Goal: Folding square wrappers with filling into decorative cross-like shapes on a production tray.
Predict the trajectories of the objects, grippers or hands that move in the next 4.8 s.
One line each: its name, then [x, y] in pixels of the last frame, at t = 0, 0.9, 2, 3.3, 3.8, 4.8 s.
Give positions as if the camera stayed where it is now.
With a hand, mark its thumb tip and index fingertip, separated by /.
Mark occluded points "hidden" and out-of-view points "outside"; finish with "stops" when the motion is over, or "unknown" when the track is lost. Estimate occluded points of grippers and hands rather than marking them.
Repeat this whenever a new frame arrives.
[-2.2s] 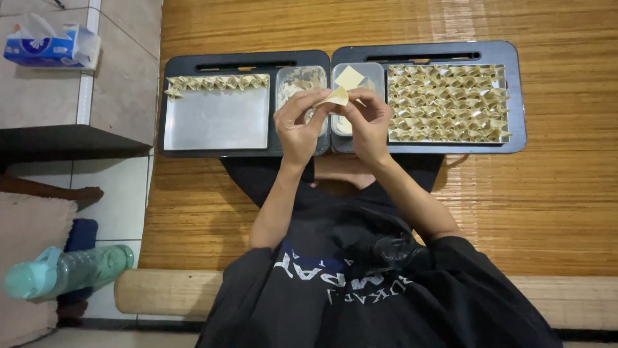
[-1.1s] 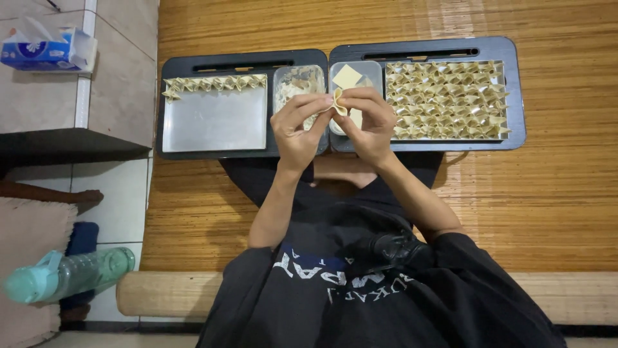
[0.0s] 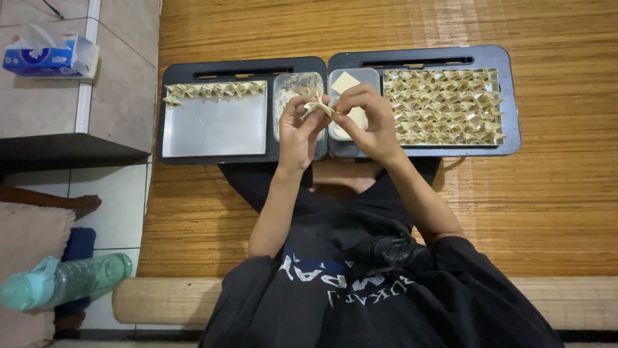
left hand: [320, 109]/[315, 99] [324, 113]/[315, 109] [322, 117]/[318, 118] [318, 114]/[309, 103] [315, 109]/[307, 99] [317, 111]/[313, 102]
right hand: [332, 113]/[336, 107] [338, 106]/[338, 111] [346, 100]/[335, 98] [339, 110]/[334, 98] [335, 112]/[329, 98] [333, 113]/[334, 100]

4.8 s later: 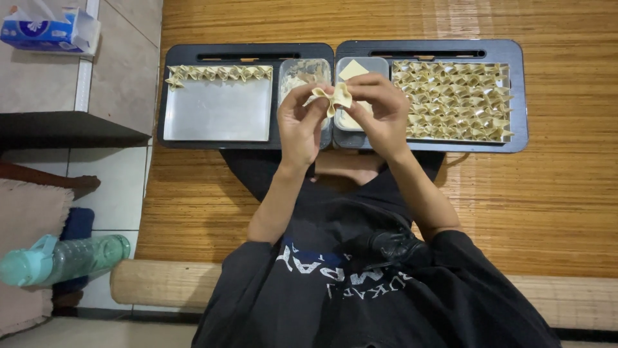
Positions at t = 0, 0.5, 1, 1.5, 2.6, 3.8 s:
wrapper folded into a cross-shaped dumpling: [332, 99] [341, 108] [347, 109] [329, 102] [342, 112] [341, 109]
left hand: [325, 98]/[322, 88] [337, 110]/[330, 101] [346, 112]/[341, 102] [329, 107]/[323, 100] [341, 116]/[339, 105] [335, 112]/[334, 100]
right hand: [342, 101]/[344, 87] [341, 111]/[345, 102] [349, 109]/[348, 100] [342, 118]/[347, 107] [343, 112]/[345, 105] [344, 112]/[347, 102]

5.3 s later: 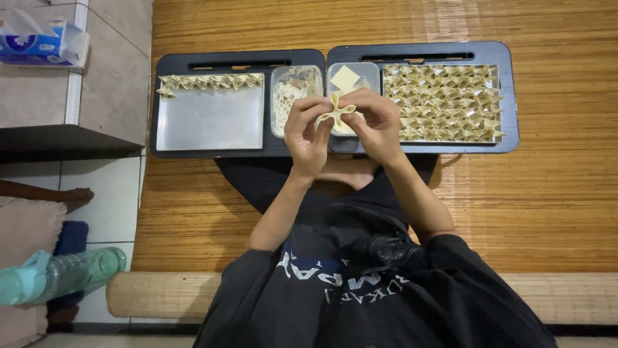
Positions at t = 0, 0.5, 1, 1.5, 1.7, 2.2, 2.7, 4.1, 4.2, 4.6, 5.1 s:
wrapper folded into a cross-shaped dumpling: [336, 112] [337, 115] [335, 101] [335, 110] [334, 111] [323, 106] [337, 106] [335, 108] [334, 111] [336, 113] [332, 100]
left hand: [334, 117]/[333, 103] [334, 115]/[333, 107] [333, 113]/[332, 102] [333, 113]/[332, 106] [333, 115]/[332, 109] [324, 110]/[323, 105] [329, 115]/[334, 107] [327, 112]/[323, 100] [330, 114]/[326, 101] [334, 117]/[332, 107] [329, 105]/[326, 98]

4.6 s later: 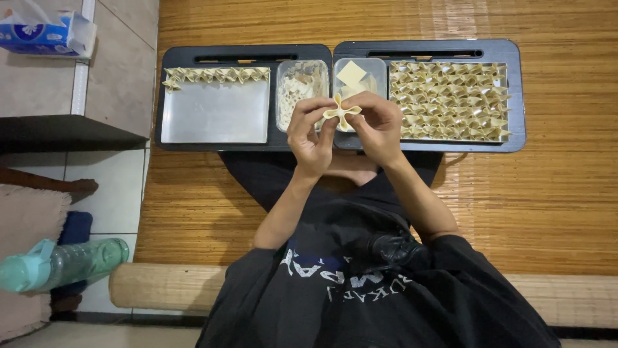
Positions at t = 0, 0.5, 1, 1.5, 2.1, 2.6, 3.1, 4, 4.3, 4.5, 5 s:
wrapper folded into a cross-shaped dumpling: [341, 112] [338, 99] [343, 107] [341, 108] [342, 107] [341, 111] [347, 101] [342, 107] [341, 102] [345, 104] [344, 109]
left hand: [339, 116]/[338, 105] [334, 104]/[332, 96] [338, 112]/[337, 98] [339, 113]/[338, 101] [336, 114]/[331, 97] [338, 112]/[338, 105] [338, 113]/[345, 103] [339, 111]/[338, 101] [338, 107]/[336, 98] [338, 110]/[337, 99] [343, 111]/[342, 103]

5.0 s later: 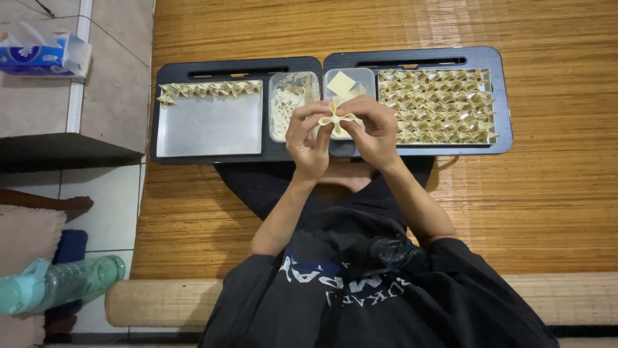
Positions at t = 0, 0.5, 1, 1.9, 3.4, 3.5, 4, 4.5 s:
wrapper folded into a cross-shaped dumpling: [336, 119] [331, 111] [332, 117] [251, 88] [174, 91] [174, 92] [164, 96] [164, 96]
left hand: [335, 120]/[333, 113] [328, 118]/[326, 110] [329, 121]/[329, 109] [254, 127]/[245, 116] [244, 155]/[242, 148] stops
right hand: [337, 119]/[339, 113] [329, 121]/[337, 111] [333, 120]/[337, 111] [259, 89]/[258, 85] [176, 93]/[172, 87] [178, 94]/[173, 84] [171, 86]/[171, 85] [322, 87]/[327, 73]

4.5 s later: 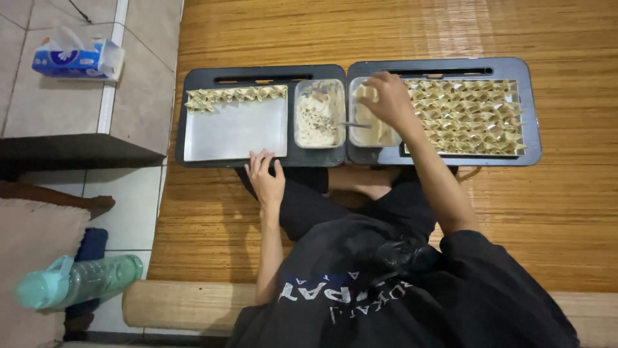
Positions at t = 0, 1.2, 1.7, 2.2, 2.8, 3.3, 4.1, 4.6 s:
flat yellow square wrapper: [365, 92] [365, 93] [367, 93] [378, 82] [350, 116] [344, 120] [327, 123] [304, 124]
left hand: [279, 162]/[276, 154] [294, 144]/[297, 138] [305, 138]/[310, 132] [315, 134]/[321, 127] [344, 122]/[339, 110] [331, 122]/[335, 119] [316, 126]/[317, 121] [301, 129]/[295, 121]
right hand: [358, 97]/[363, 84] [362, 101]/[366, 99] [369, 100]/[370, 100] [388, 82]/[388, 82] [363, 106]/[360, 110] [351, 121]/[350, 112] [343, 112]/[336, 104] [347, 121]/[344, 111]

